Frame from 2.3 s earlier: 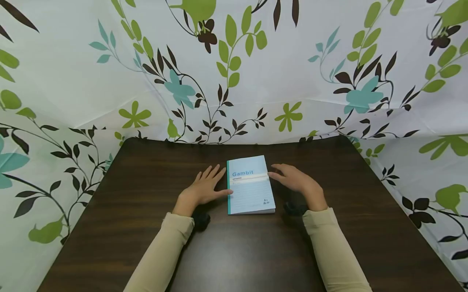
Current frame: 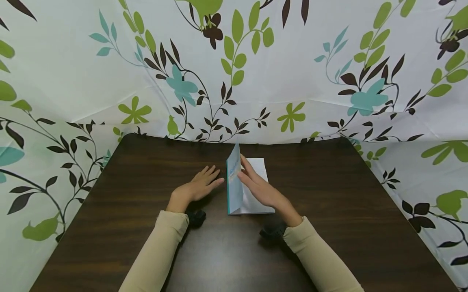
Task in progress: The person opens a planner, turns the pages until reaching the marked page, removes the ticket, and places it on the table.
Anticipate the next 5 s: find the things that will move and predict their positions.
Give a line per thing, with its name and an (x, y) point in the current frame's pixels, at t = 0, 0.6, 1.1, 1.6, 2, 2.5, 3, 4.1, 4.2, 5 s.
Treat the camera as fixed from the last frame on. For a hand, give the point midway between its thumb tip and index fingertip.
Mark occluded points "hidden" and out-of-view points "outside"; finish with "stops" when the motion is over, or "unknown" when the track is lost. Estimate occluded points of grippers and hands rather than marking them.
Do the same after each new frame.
light blue notebook planner: (243, 184) (230, 182) (227, 185) stops
left hand: (218, 175) (182, 164) (184, 170) (184, 178) (184, 179) unknown
right hand: (237, 162) (209, 197) (213, 204) unknown

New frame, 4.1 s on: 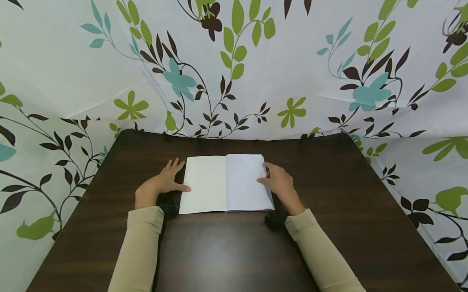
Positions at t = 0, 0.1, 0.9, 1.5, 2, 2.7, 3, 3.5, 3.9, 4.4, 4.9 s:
right hand: (260, 175) (257, 174) (253, 177) (253, 177) (260, 164) (245, 164) (234, 161) (221, 169) (215, 184) (217, 186) (252, 174)

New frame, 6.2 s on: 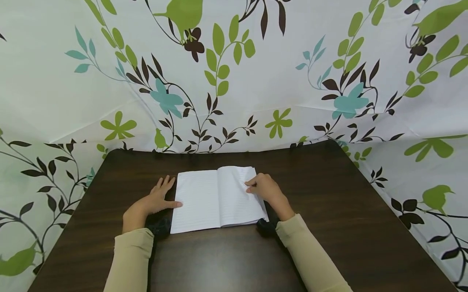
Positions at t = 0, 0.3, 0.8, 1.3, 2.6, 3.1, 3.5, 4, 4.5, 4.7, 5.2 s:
right hand: (245, 189) (248, 180) (242, 177) (232, 172) (213, 185) (204, 206) (211, 203) (242, 189) stops

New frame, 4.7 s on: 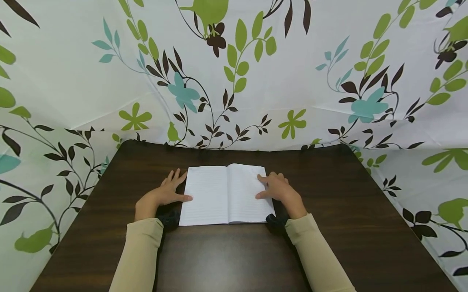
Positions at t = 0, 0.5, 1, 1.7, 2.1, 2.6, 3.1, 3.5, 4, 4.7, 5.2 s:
yellow paper ticket: hidden hidden hidden hidden hidden (234, 201) (234, 201) (234, 201) (234, 201) (234, 201) (248, 199)
right hand: (256, 188) (256, 187) (260, 182) (262, 187) (262, 179) (249, 171) (228, 174) (222, 176) (209, 201) (241, 184) (258, 192)

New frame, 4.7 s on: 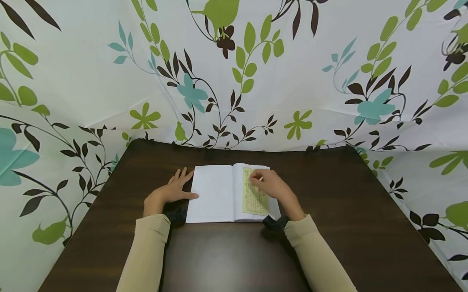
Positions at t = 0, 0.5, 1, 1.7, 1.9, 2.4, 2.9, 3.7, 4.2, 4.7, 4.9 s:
yellow paper ticket: (255, 191) (257, 195) (255, 194) (258, 191) (259, 190) (284, 183) (301, 187) (301, 190) stops
right hand: (247, 183) (264, 192) (263, 191) (266, 189) (267, 186) (293, 175) (311, 183) (310, 184) (311, 186) (306, 174) (273, 171)

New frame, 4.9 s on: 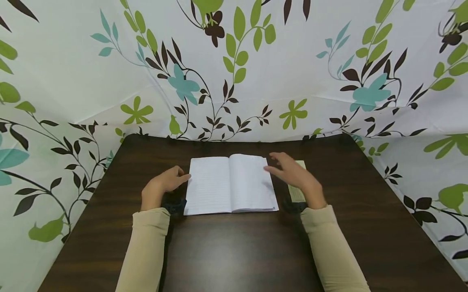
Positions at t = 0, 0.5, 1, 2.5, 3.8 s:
light blue notebook planner: (230, 184) (229, 183) (231, 184) (250, 181) (250, 185)
left hand: (183, 176) (186, 187) (185, 181) (236, 156) (269, 182)
right hand: (269, 162) (245, 189) (262, 180) (270, 176) (275, 179)

